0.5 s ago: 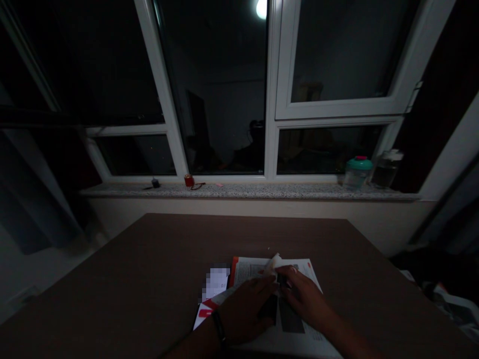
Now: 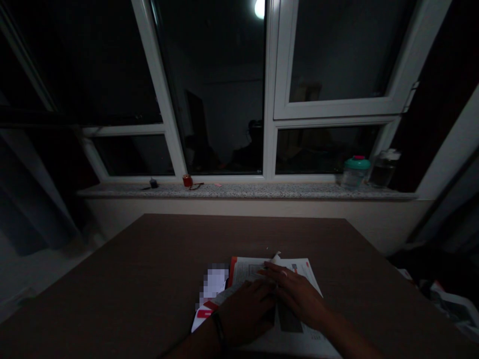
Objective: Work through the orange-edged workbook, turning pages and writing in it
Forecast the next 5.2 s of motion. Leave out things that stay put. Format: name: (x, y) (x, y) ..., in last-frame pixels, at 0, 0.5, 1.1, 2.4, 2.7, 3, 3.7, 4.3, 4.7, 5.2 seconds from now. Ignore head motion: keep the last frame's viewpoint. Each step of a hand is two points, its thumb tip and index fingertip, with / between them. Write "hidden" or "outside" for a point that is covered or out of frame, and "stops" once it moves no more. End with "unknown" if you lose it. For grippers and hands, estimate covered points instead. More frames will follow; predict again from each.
loose printed workbook page: (256, 305) (282, 302) (281, 301) (267, 298) (264, 295) (264, 294) (261, 294) stops
small pink eraser: hidden hidden (295, 272) hidden hidden hidden (283, 284) (281, 287) stops
left hand: (272, 329)/(282, 304) (272, 324)/(273, 284) (269, 327)/(277, 304) (263, 311)/(272, 286) (255, 300)/(268, 288) (264, 316)/(268, 288) (273, 325)/(283, 301) (280, 339)/(281, 301) (277, 328)/(280, 295) (275, 329)/(279, 295)
right hand: (277, 291)/(263, 272) (293, 270)/(287, 275) (293, 274)/(292, 274) (285, 297)/(269, 289) (285, 288)/(271, 282) (286, 286)/(277, 281) (283, 289)/(275, 277) (282, 298)/(279, 286) stops

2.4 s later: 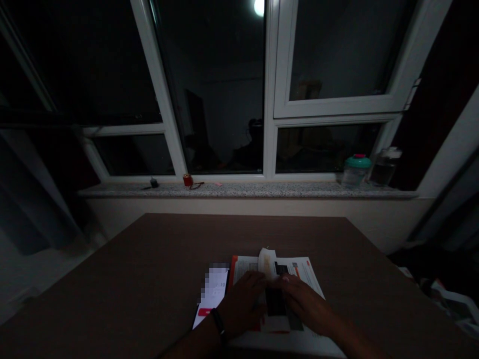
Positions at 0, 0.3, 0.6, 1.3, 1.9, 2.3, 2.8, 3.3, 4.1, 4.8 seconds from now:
small pink eraser: hidden hidden hidden (284, 283) (282, 286) (280, 286) (281, 287) (281, 287) (282, 300) (282, 298)
left hand: (264, 310)/(273, 285) (256, 299)/(269, 286) (265, 314)/(269, 287) (274, 323)/(284, 300) (281, 337)/(282, 299) (278, 326)/(281, 294) (276, 328)/(280, 294) (268, 316)/(280, 294) (262, 309)/(280, 295) (265, 314)/(280, 296)
right hand: (286, 295)/(270, 288) (286, 287)/(272, 281) (287, 285)/(277, 280) (284, 288)/(275, 276) (283, 296)/(280, 285) (284, 296)/(279, 284) (283, 299)/(278, 286) (283, 298)/(277, 285) (286, 313)/(279, 298) (286, 310)/(278, 295)

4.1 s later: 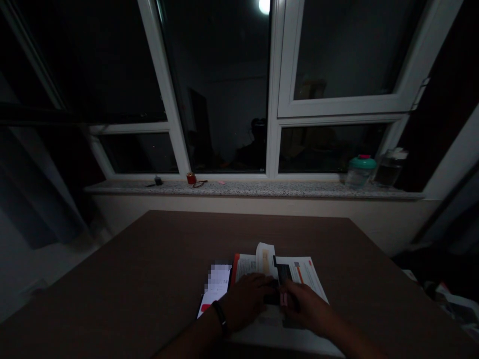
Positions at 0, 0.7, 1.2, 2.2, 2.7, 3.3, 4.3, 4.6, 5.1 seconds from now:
small pink eraser: (284, 298) (284, 296) (282, 283) (285, 300) (283, 281) (282, 281) (285, 301) (282, 290) (283, 305)
left hand: (264, 307)/(282, 293) (266, 312)/(281, 294) (268, 315)/(281, 294) (269, 316)/(282, 293) (269, 315)/(281, 294) (268, 314)/(281, 296) (268, 315)/(280, 294) (264, 308)/(281, 293) (263, 308)/(280, 295)
right hand: (288, 311)/(280, 296) (287, 308)/(280, 293) (284, 292)/(279, 281) (288, 313)/(282, 300) (285, 290)/(280, 278) (284, 289)/(280, 279) (289, 308)/(283, 305) (287, 298)/(279, 292) (289, 311)/(284, 311)

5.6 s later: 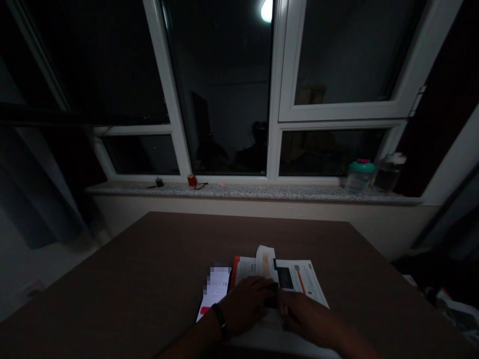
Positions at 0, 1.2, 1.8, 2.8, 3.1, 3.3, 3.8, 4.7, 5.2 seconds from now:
loose printed workbook page: (263, 293) (263, 293) (258, 296) (259, 297) (259, 297) (258, 296) (258, 298) stops
small pink eraser: (284, 309) (282, 290) (277, 296) (277, 302) (277, 288) (278, 290) hidden hidden hidden
left hand: (263, 311)/(281, 298) (268, 316)/(280, 302) (273, 326)/(274, 304) (271, 325)/(272, 300) (272, 326)/(272, 301) (272, 329)/(275, 302) (274, 332)/(274, 305) (277, 338)/(273, 312) (277, 337)/(280, 310)
right hand: (290, 319)/(282, 316) (287, 299)/(281, 296) (282, 306)/(272, 298) (279, 306)/(268, 295) (281, 292)/(273, 286) (282, 294)/(274, 288) (282, 301)/(271, 291) (283, 288)/(277, 282) (281, 305)/(274, 298)

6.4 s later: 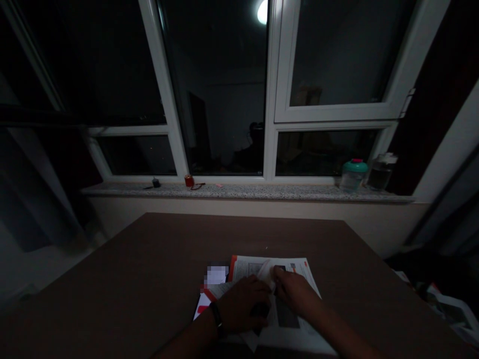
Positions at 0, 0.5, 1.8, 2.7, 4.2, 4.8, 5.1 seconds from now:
left hand: (271, 334)/(271, 313) (268, 329)/(271, 315) (272, 331)/(280, 308) (271, 330)/(277, 311) (267, 315)/(279, 301) (268, 320)/(278, 300) (269, 320)/(279, 300)
right hand: (280, 287)/(274, 282) (278, 303)/(268, 292) (284, 281)/(279, 279) (286, 282)/(279, 277) (287, 278)/(281, 273) (288, 278)/(283, 273) (288, 281)/(282, 278)

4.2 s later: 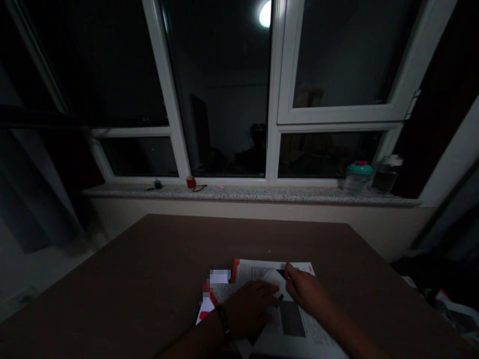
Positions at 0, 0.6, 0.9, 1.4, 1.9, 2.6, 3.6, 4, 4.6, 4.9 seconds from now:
small pink eraser: hidden hidden hidden hidden hidden (281, 294) (288, 282) (287, 283) (281, 295) (280, 293)
left hand: (271, 322)/(284, 307) (273, 328)/(283, 307) (274, 327)/(284, 306) (273, 327)/(284, 307) (273, 327)/(284, 303) (274, 329)/(283, 304) (274, 337)/(281, 298) (275, 338)/(280, 297) (274, 341)/(279, 290) (276, 341)/(278, 291)
right hand: (292, 283)/(286, 278) (293, 284)/(287, 278) (293, 287)/(286, 283) (289, 296)/(278, 284) (295, 281)/(290, 280) (289, 299)/(280, 297) (289, 287)/(281, 276) (288, 288)/(279, 277) (282, 297)/(278, 296) (283, 297)/(277, 296)

